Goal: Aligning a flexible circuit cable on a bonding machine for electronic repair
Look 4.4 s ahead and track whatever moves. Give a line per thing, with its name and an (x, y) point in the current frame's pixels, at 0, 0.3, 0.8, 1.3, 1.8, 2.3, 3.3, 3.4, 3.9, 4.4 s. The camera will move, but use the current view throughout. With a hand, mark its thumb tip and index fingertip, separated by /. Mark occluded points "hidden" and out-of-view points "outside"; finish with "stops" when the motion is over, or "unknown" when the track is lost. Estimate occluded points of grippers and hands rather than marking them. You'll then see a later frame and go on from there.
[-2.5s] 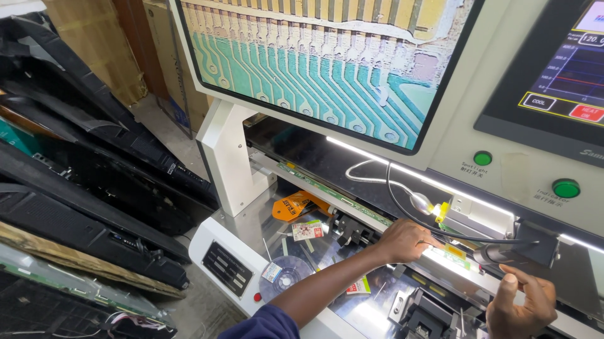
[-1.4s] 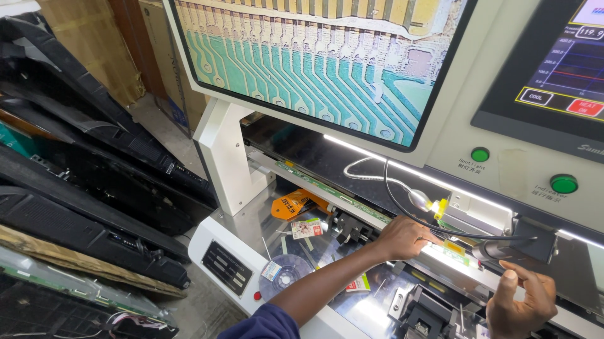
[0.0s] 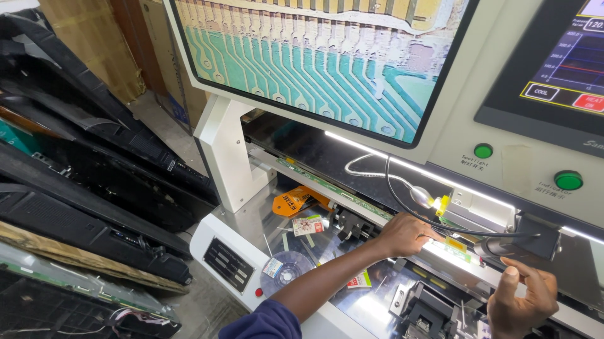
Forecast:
black microscope camera with lens: (524, 242) (524, 242) (524, 242) (529, 240) (524, 236) (508, 231) (496, 226) stops
right hand: (515, 267)/(503, 260) (515, 268)/(504, 260) (522, 270)/(526, 270) (500, 249)/(510, 260) (492, 242)/(499, 249) (476, 234)/(485, 242) (467, 229)/(479, 238) stops

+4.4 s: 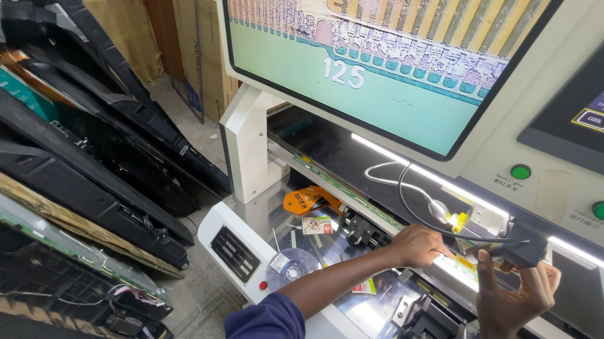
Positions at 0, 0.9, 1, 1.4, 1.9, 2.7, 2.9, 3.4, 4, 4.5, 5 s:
left hand: (437, 247)/(454, 255) (436, 247)/(454, 254) (436, 248)/(454, 254) (436, 248)/(454, 255) (437, 248)/(454, 255) (438, 249)/(454, 253) (439, 248)/(454, 254) (438, 248)/(458, 254) (444, 260)/(447, 264) stops
right hand: (487, 248)/(496, 258) (485, 248)/(496, 258) (485, 249)/(495, 259) (484, 248)/(495, 259) (484, 248)/(495, 259) (484, 248)/(495, 259) (484, 247)/(495, 259) (512, 277)/(505, 278) (494, 293)/(505, 305) (488, 294)/(505, 311) (486, 294)/(504, 312)

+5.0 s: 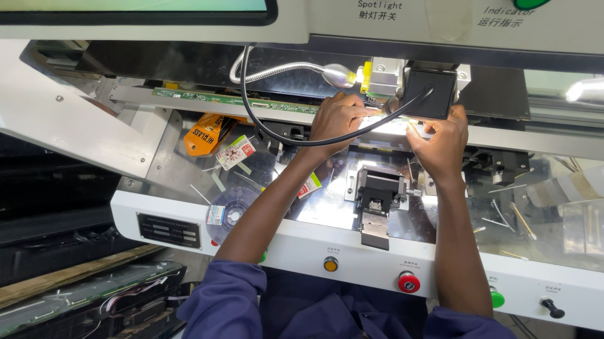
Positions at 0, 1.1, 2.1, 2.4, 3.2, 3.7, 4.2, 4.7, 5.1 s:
left hand: (363, 118)/(369, 121) (348, 114)/(370, 111) stops
right hand: (411, 131)/(429, 141) (405, 125)/(402, 112) stops

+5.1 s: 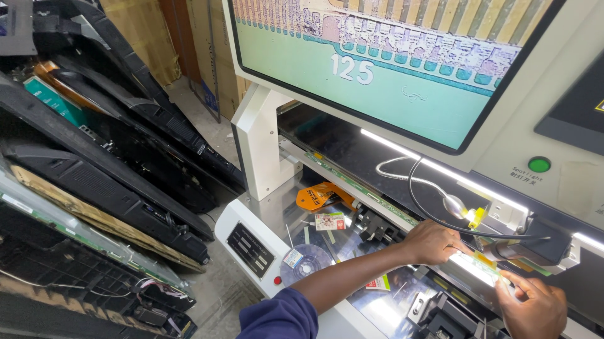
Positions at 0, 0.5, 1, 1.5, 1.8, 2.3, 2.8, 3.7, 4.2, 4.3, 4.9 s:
black microscope camera with lens: (539, 246) (539, 246) (539, 246) (539, 246) (539, 246) (539, 246) (536, 244) (582, 269) (579, 268) stops
right hand: (506, 282)/(505, 270) (506, 281)/(504, 271) (507, 280)/(505, 270) (506, 281)/(504, 272) (506, 281)/(506, 271) (533, 277)/(557, 269) (502, 249)/(519, 285) (538, 269)/(548, 275) (535, 268)/(546, 268) stops

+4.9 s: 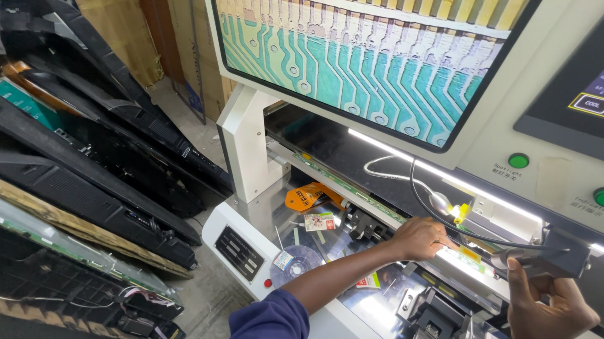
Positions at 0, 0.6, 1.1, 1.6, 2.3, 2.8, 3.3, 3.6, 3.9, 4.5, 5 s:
black microscope camera with lens: (553, 256) (554, 256) (555, 256) (556, 256) (556, 257) (556, 258) (569, 261) stops
left hand: (439, 240)/(458, 245) (438, 240)/(458, 246) (438, 241)/(458, 246) (439, 239)/(458, 246) (439, 240)/(458, 246) (439, 240)/(458, 246) (440, 240)/(454, 244) (446, 252)/(449, 256) (447, 252)/(453, 255) (448, 251)/(455, 254) (448, 249)/(460, 253)
right hand: (513, 257)/(526, 258) (514, 257)/(526, 258) (514, 258)/(525, 257) (515, 259)/(526, 259) (515, 259)/(527, 258) (515, 259)/(526, 258) (505, 276)/(522, 273) (508, 285)/(516, 291) (505, 286)/(514, 303) (499, 282)/(508, 300) (496, 282)/(507, 302)

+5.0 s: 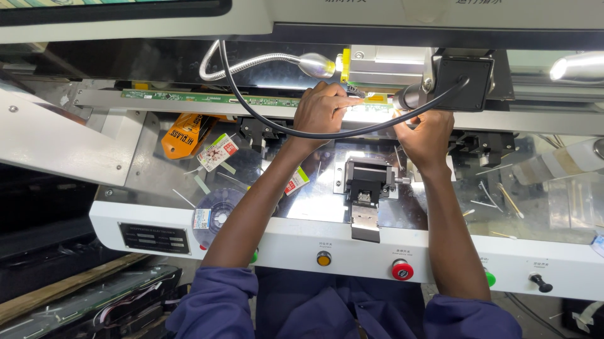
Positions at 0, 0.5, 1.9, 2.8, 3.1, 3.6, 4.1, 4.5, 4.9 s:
left hand: (345, 106)/(358, 103) (344, 107)/(359, 102) (344, 106)/(358, 102) (336, 101)/(357, 97) (332, 100)/(340, 104) (335, 101)/(354, 95) stops
right hand: (398, 115)/(412, 130) (397, 114)/(411, 129) (397, 113)/(411, 131) (396, 115)/(407, 126) (393, 109)/(390, 102) stops

